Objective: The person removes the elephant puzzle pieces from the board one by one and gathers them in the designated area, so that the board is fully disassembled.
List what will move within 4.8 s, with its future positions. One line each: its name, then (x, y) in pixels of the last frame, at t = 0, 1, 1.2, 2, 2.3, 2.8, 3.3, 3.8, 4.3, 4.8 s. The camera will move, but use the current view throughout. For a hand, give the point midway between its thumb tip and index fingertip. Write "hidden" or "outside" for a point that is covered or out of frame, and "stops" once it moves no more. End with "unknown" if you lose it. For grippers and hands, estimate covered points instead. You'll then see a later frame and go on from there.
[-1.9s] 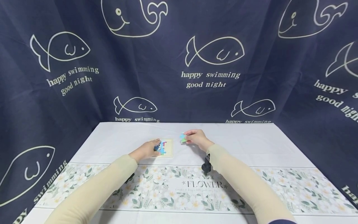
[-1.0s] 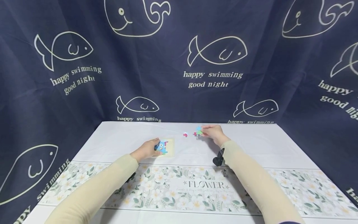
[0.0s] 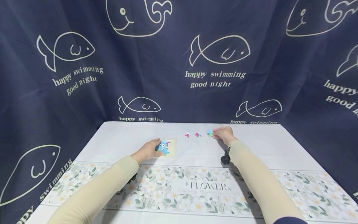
right hand: (217, 133) (217, 133) (218, 132) (211, 133) (207, 133) (201, 136) (192, 137) (185, 137) (177, 139) (175, 141)

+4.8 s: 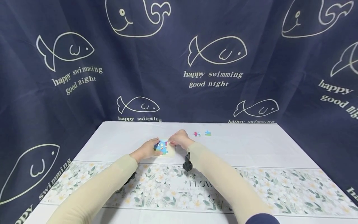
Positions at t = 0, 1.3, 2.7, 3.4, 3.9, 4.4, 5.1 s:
pale blue and pink edge puzzle piece: (164, 142) (163, 141) (165, 138) (169, 136) (173, 134) (178, 135) (186, 140)
right hand: (174, 140) (171, 142) (172, 139) (176, 137) (180, 136) (184, 136) (193, 140)

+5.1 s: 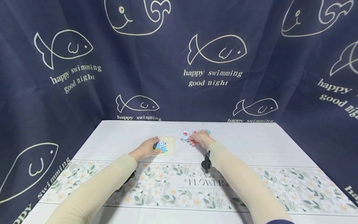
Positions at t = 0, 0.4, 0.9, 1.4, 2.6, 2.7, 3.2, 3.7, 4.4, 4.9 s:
right hand: (192, 139) (194, 140) (195, 139) (195, 138) (193, 134) (191, 134) (185, 135) (180, 136) (171, 141) (168, 142)

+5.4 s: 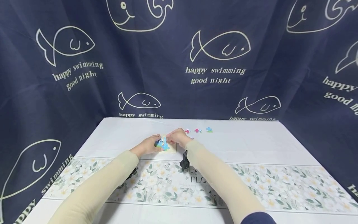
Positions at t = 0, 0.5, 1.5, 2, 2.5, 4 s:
blue puzzle piece with elephant eye: (163, 141) (164, 140) (163, 139) (166, 137) (172, 137) (189, 132)
right hand: (170, 140) (170, 141) (169, 138) (172, 137) (177, 136) (195, 132)

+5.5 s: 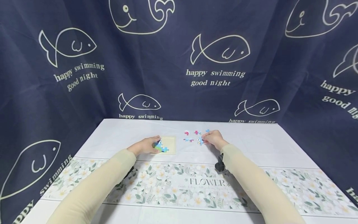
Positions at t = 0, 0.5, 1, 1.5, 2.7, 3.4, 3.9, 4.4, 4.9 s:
right hand: (206, 138) (206, 136) (202, 135) (193, 135) (177, 141) (170, 147) stops

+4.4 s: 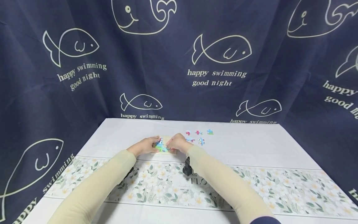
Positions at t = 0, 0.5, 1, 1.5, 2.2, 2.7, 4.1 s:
blue and green edge puzzle piece: (164, 149) (164, 149) (165, 147) (165, 147) (166, 145) (174, 142) (202, 134)
right hand: (170, 148) (170, 147) (170, 145) (171, 145) (173, 144) (180, 141) (209, 133)

